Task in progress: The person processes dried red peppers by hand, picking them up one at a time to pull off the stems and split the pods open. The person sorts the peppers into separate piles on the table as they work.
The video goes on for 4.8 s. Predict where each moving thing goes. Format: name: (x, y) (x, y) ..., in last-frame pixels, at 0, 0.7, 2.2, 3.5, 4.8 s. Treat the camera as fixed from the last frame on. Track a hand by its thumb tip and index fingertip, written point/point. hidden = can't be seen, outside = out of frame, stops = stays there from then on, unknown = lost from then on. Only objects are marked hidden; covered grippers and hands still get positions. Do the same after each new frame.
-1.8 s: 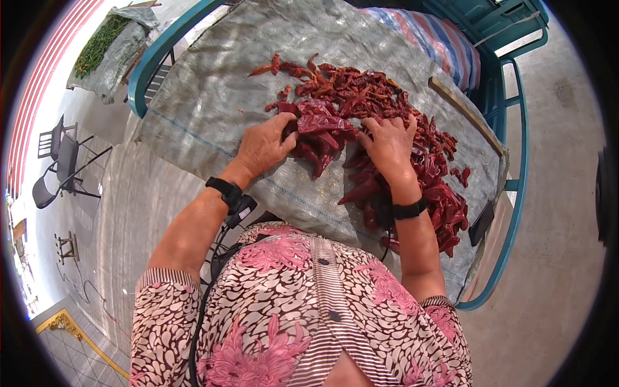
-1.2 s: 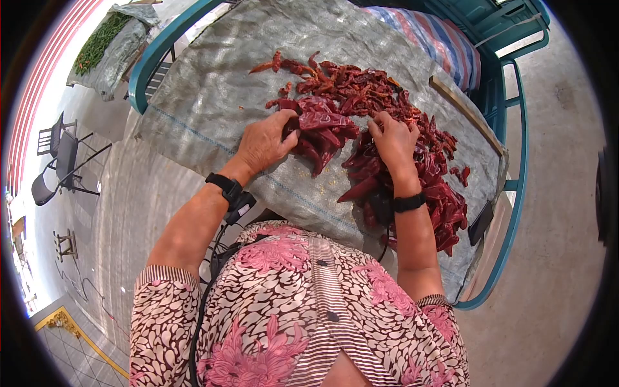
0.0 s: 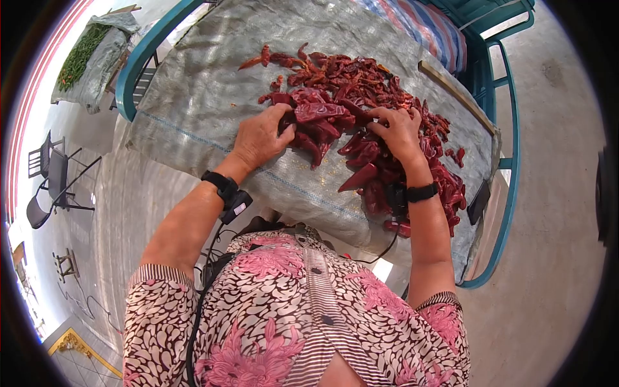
broad dark red dried pepper: hidden hidden hidden (387, 134) (376, 140)
dark red dried pepper: (356, 111) (344, 98) hidden hidden hidden
red dried pepper with orange end: hidden (374, 116) (367, 117) (362, 122) (362, 122)
left hand: (292, 127)/(290, 108) (297, 127)/(291, 110) (296, 122)/(286, 106) (289, 84)/(280, 95) (308, 96)/(296, 90)
right hand: (372, 127)/(371, 117) (384, 96)/(389, 83) (374, 125)/(366, 106) (380, 145)/(384, 137) (383, 145)/(382, 117)

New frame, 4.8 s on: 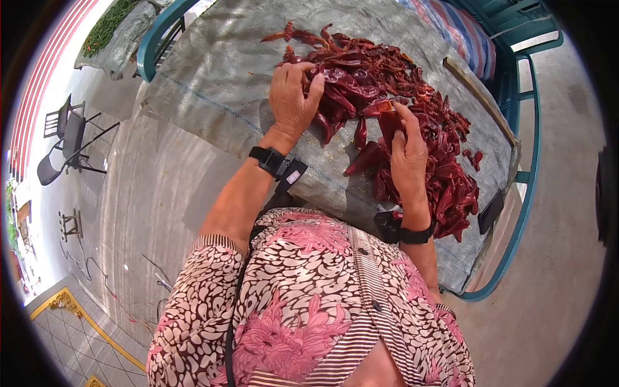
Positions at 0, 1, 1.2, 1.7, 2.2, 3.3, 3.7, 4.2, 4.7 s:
broad dark red dried pepper: (390, 128) (381, 136) (399, 143) (401, 156) (401, 119) (412, 123) stops
wrinkled red dried pepper: hidden hidden hidden hidden (390, 162) (398, 168) (390, 130) hidden hidden
glossy red dried pepper: hidden hidden hidden hidden hidden hidden (393, 195) (408, 185) hidden
left hand: (323, 75)/(312, 68) (401, 121)/(405, 118) (392, 168)/(409, 141) (383, 161)/(380, 156) (377, 133)/(390, 116) (385, 163)/(402, 150) (392, 140)/(410, 116) (401, 204)/(423, 186) (402, 144)/(421, 118)
right hand: (397, 134)/(399, 105) (384, 167)/(375, 148) (404, 155)/(408, 145) (404, 164)/(411, 151) (400, 173)/(407, 160) (402, 180)/(413, 171) (400, 210)/(402, 182) (405, 200)/(418, 185) (375, 210)/(390, 190)

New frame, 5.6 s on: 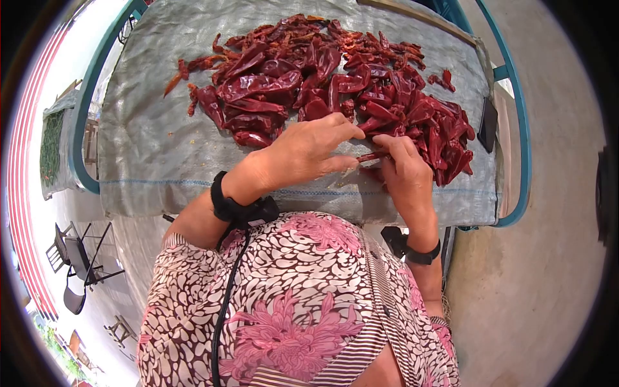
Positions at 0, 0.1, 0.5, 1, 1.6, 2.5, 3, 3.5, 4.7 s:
slender red dried pepper: (372, 156) (363, 154) (359, 99) (341, 83) (341, 83) hidden hidden hidden hidden
small red dried pepper: (372, 175) (372, 175) (372, 175) (372, 175) (372, 175) (369, 168) (370, 127) hidden hidden
left hand: (351, 160)/(360, 136) (355, 166)/(361, 145) (347, 123)/(340, 89) (368, 127)/(371, 90) (345, 116)/(354, 92) (334, 109)/(348, 90) (346, 135)/(349, 125) (283, 191)/(280, 187) (336, 131)/(341, 117)
right hand: (386, 159)/(378, 140) (385, 155)/(380, 135) (399, 133)/(404, 114) (382, 130)/(388, 109) (388, 125)/(381, 112) (375, 173)/(371, 158) (379, 137)/(387, 120) (332, 173)/(325, 161) (392, 134)/(389, 118)

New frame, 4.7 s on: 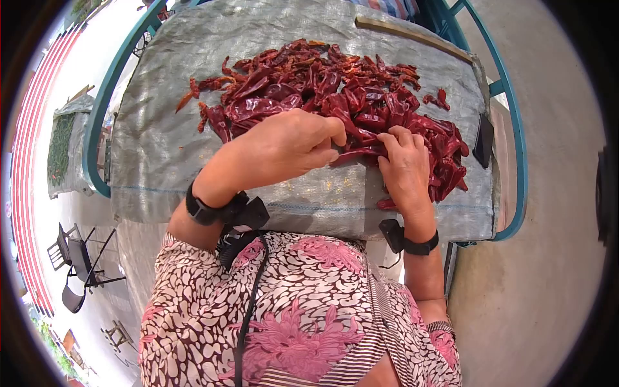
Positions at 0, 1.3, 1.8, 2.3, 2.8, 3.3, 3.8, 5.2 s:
long red dried pepper: (358, 154) (344, 155) (341, 155) (336, 154) (336, 154) (336, 154) hidden hidden
short red dried pepper: hidden (371, 121) (359, 134) (357, 175) (357, 175) (357, 175) (357, 175) hidden
red dried pepper pod: hidden hidden hidden (352, 97) (355, 122) (352, 139) (361, 141) hidden
left hand: (331, 156)/(335, 143) (337, 155)/(332, 140) (351, 145)/(351, 126) (335, 155)/(340, 128) (351, 144)/(349, 124) (343, 152)/(345, 113) (356, 154)/(350, 133) (376, 162)/(366, 132)
right hand: (386, 155)/(383, 140) (379, 142)/(384, 122) (361, 149)/(362, 132) (362, 105)/(361, 84) (372, 135)/(372, 121) (413, 142)/(417, 122) (398, 144)/(405, 122) (389, 139)/(394, 130)

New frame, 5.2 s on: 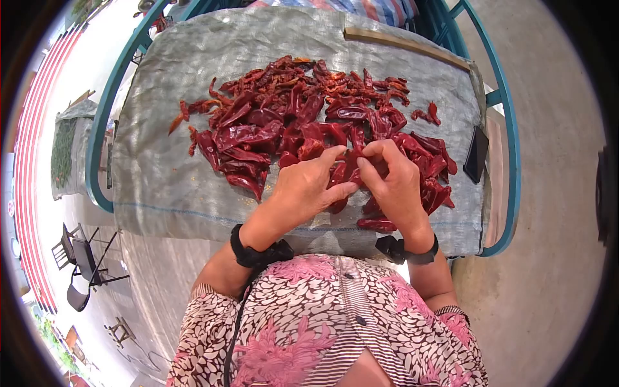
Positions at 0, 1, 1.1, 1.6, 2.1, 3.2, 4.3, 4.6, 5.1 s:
tapered red dried pepper: hidden hidden hidden hidden hidden hidden (392, 122) (388, 114) (366, 173)
left hand: (349, 182)/(341, 153) (336, 166)/(327, 153) (325, 161)/(319, 143) (317, 153)/(312, 120) (328, 146)/(332, 135) (341, 156)/(334, 115) (344, 166)/(353, 147) (344, 162)/(352, 140) (355, 164)/(355, 143)
right hand: (361, 160)/(367, 152) (351, 170)/(354, 154) (360, 153)/(362, 140) (372, 151)/(375, 148) (373, 141)/(373, 122) (392, 144)/(397, 122) (377, 135)/(404, 104) (383, 134)/(407, 100) (372, 195)/(388, 164)

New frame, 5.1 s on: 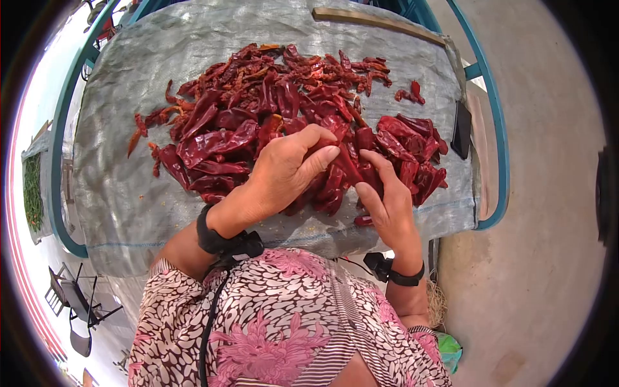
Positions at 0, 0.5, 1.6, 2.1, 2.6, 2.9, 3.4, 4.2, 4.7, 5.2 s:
tapered red dried pepper: (347, 162) (348, 184) hidden hidden hidden hidden hidden hidden hidden hidden
large red dried pepper: hidden hidden hidden (414, 172) (355, 165) (345, 153) hidden hidden hidden hidden
bright red dried pepper: hidden (404, 129) (404, 129) (404, 129) (404, 129) (404, 129) (404, 129) (404, 129) (404, 129) (402, 114)
left hand: (335, 155)/(332, 131) (342, 183)/(346, 166) (334, 157)/(341, 136) (331, 142)/(338, 119) (344, 166)/(352, 138) (325, 140)/(325, 106) (335, 176)/(350, 142) (332, 179)/(342, 138) (334, 183)/(334, 165) (323, 159)/(321, 134)
right hand: (356, 184)/(369, 149) (349, 197)/(354, 177) (373, 154)/(391, 131) (407, 163)/(416, 153) (366, 197)/(373, 183) (386, 157)/(394, 145) (378, 167)/(381, 161) (417, 153)/(429, 139) (356, 174)/(357, 149) (407, 126)/(409, 115)

